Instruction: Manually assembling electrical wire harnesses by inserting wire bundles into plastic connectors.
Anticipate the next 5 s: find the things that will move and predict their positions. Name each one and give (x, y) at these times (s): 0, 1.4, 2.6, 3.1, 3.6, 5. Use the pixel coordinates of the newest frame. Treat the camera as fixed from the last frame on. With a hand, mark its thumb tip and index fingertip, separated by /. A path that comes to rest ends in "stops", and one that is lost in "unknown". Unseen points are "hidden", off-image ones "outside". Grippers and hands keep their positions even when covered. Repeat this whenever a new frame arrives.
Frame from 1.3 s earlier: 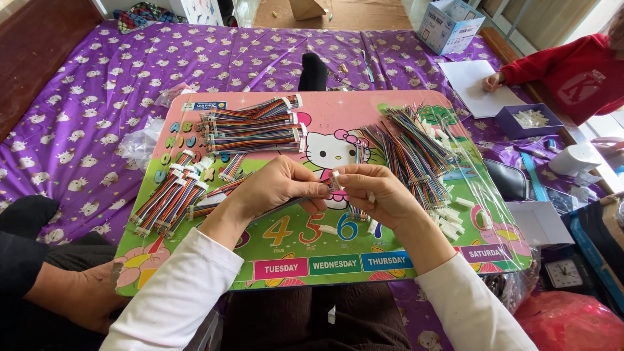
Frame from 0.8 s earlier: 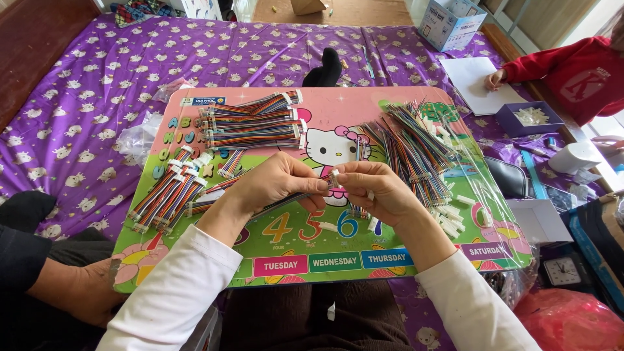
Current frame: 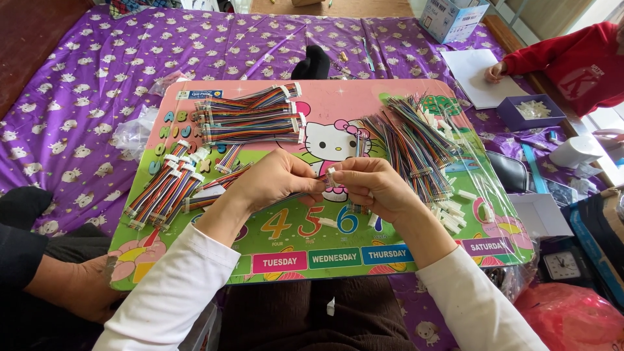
multicolored wire bundle: (291, 195) (283, 210) (285, 202) (284, 202) (287, 201) (272, 178)
left hand: (327, 188)/(322, 189) (328, 185)/(331, 192) (316, 178)/(322, 187) (314, 182)/(319, 189) (311, 187)/(318, 193) (315, 178)/(314, 198)

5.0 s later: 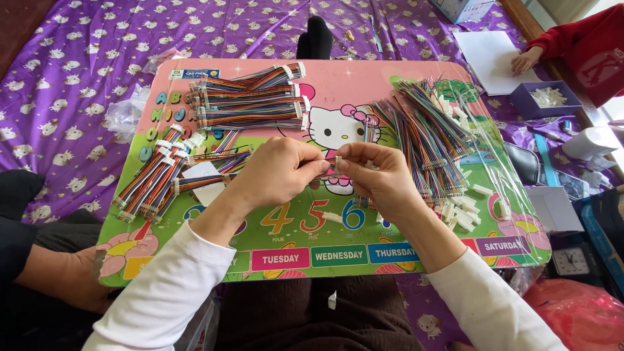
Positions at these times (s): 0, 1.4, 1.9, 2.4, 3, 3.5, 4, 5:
multicolored wire bundle: (273, 164) (274, 164) (274, 160) (293, 161) (303, 177) (305, 182) (305, 181) (334, 128)
white plastic connector: (337, 164) (338, 165) (334, 166) (340, 161) (345, 128) (345, 127) (344, 126) (354, 67)
left hand: (320, 164)/(318, 186) (327, 162)/(327, 175) (324, 164)/(323, 178) (315, 171)/(314, 181) (330, 154)/(333, 160) (332, 157)/(336, 163) (330, 161)/(331, 163) (329, 149)/(332, 145)
right hand: (339, 163)/(340, 155) (340, 164)/(341, 158) (335, 166)/(335, 158) (344, 158)/(342, 152) (337, 156)/(334, 161) (345, 145)/(344, 156) (346, 146)/(343, 156) (328, 172)/(328, 172)

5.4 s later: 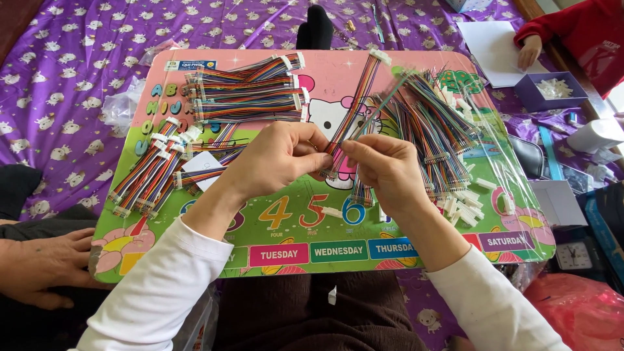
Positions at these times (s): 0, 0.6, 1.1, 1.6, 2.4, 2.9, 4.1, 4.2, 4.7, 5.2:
multicolored wire bundle: (351, 117) (354, 134) (353, 137) (325, 172) (298, 192) (294, 195) (293, 192) (290, 195) (289, 196) (289, 185)
white plastic connector: (380, 57) (389, 82) (392, 87) (359, 122) (341, 141) (340, 144) hidden hidden hidden (336, 142)
left hand: (327, 161)/(333, 158) (320, 180)/(326, 175) (317, 177)/(324, 172) (329, 133)/(321, 114) (343, 153)/(345, 160) (341, 156)/(342, 162) (338, 161)/(340, 161) (339, 162)/(339, 163) (336, 165)/(335, 168) (341, 148)/(336, 159)
right hand: (349, 144)/(349, 150) (372, 126)/(366, 129) (376, 122)/(373, 126) (365, 132)/(364, 136) (367, 134)/(356, 135) (368, 134)/(356, 139) (362, 139)/(351, 149) (360, 141)/(349, 149) (355, 144)/(344, 151) (357, 138)/(349, 140)

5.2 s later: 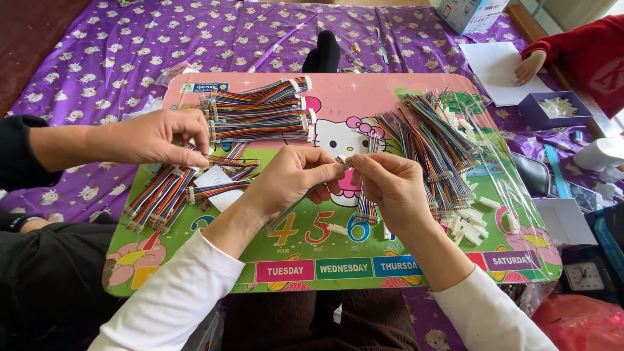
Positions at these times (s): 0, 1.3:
multicolored wire bundle: (295, 203) (312, 173)
left hand: (345, 168)/(340, 178) (332, 193)/(338, 197)

